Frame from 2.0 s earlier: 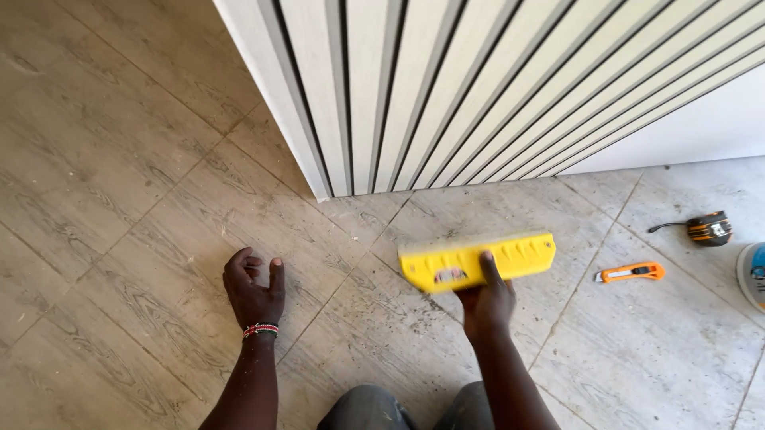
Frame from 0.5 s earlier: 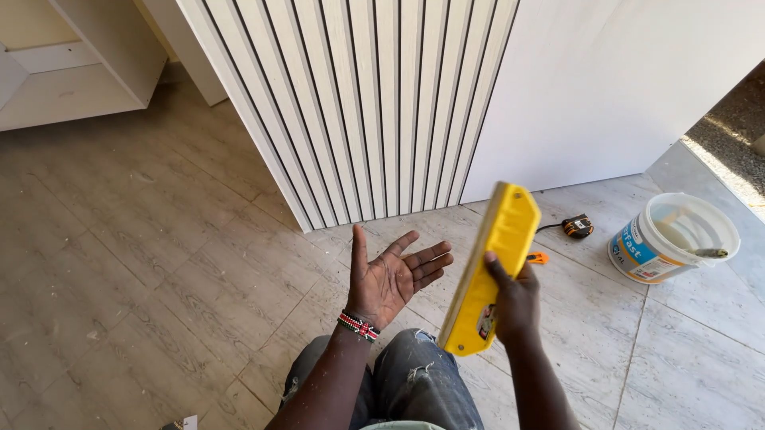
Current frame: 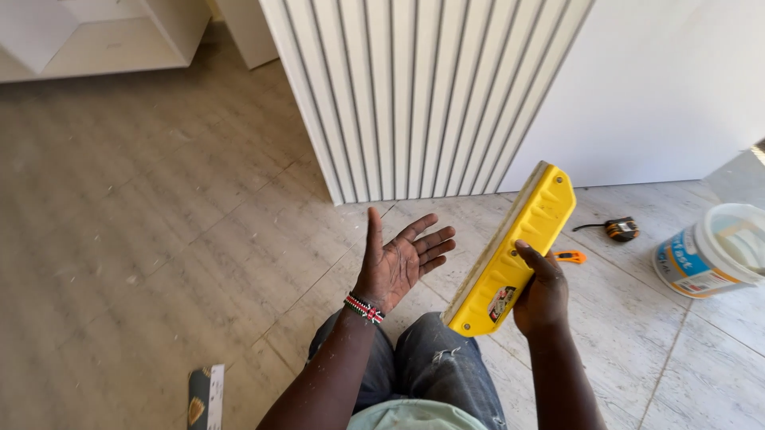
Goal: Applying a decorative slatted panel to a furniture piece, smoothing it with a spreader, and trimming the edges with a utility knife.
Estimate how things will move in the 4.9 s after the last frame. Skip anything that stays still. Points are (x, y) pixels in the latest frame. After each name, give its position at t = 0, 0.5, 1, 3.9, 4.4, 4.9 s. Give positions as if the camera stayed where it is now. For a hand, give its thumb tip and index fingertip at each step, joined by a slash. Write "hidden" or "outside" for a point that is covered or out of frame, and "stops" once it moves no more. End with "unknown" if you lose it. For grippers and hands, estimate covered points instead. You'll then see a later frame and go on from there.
yellow plastic spreader: (512, 251) (469, 254) (450, 195) hidden hidden hidden
left hand: (366, 213)/(438, 215) (256, 298)/(276, 297) (313, 216)/(333, 223) outside outside unknown
right hand: (517, 243)/(518, 234) (469, 255)/(471, 236) (451, 187)/(450, 182) unknown

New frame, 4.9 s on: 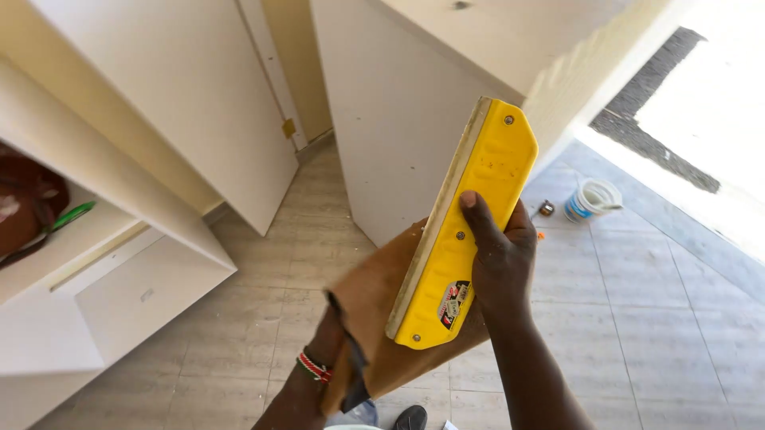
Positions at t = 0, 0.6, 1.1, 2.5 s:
yellow plastic spreader: (463, 225) (524, 266) (537, 323) (690, 278)
brown cloth with black backing: (380, 311) (494, 283) (538, 245) (608, 238)
left hand: (381, 262)/(416, 262) (494, 231)/(516, 225) (498, 220)/(510, 228) (617, 189)/(612, 214)
right hand: (466, 193)/(466, 196) (514, 262)/(534, 257) (525, 345)/(542, 332) (692, 293)/(687, 282)

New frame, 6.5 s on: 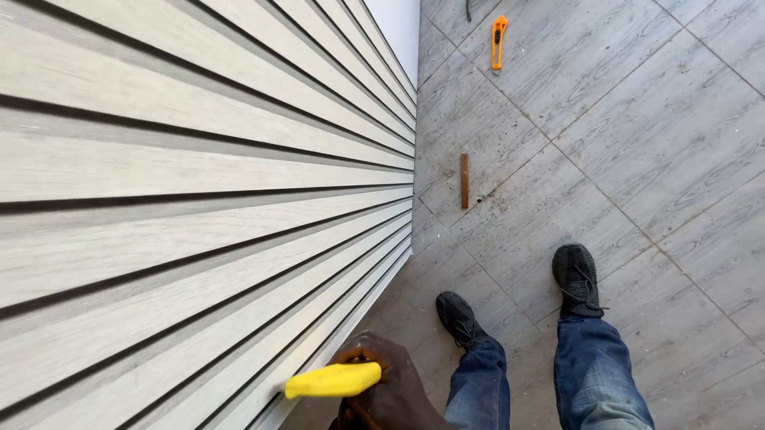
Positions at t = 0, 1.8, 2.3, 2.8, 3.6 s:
yellow plastic spreader: (335, 381) outside outside (332, 408) (549, 380)
right hand: (340, 377)/(336, 364) outside unknown

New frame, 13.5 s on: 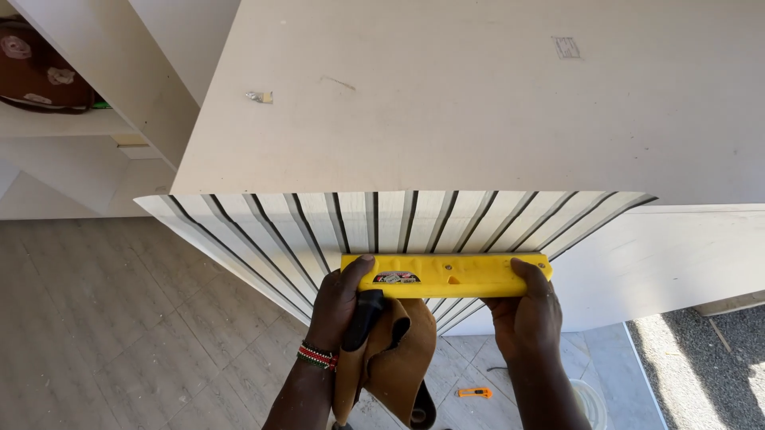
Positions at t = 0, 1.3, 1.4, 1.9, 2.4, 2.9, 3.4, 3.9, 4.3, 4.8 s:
yellow plastic spreader: (446, 276) (457, 260) (404, 292) (346, 281) (334, 258) (330, 242) (431, 284) (447, 258) (464, 229) (458, 274)
brown cloth with black backing: (385, 356) (363, 369) (336, 379) (289, 357) (277, 342) (276, 330) (379, 357) (389, 341) (400, 322) (392, 355)
left hand: (378, 279)/(375, 260) (322, 261)/(349, 283) (308, 282)/(334, 300) (270, 262)/(287, 286) (247, 239)/(269, 269) (226, 233)/(249, 255) (366, 265)/(374, 286) (361, 236)/(370, 266) (367, 213)/(371, 250) (385, 259)/(395, 275)
right hand: (517, 260)/(521, 260) (568, 258)/(572, 212) (487, 285)/(484, 269) (408, 270)/(414, 264) (415, 244)/(424, 237) (418, 233)/(424, 222) (493, 277)/(499, 278) (529, 243)/(540, 250) (559, 221)/(576, 230) (533, 268)/(539, 267)

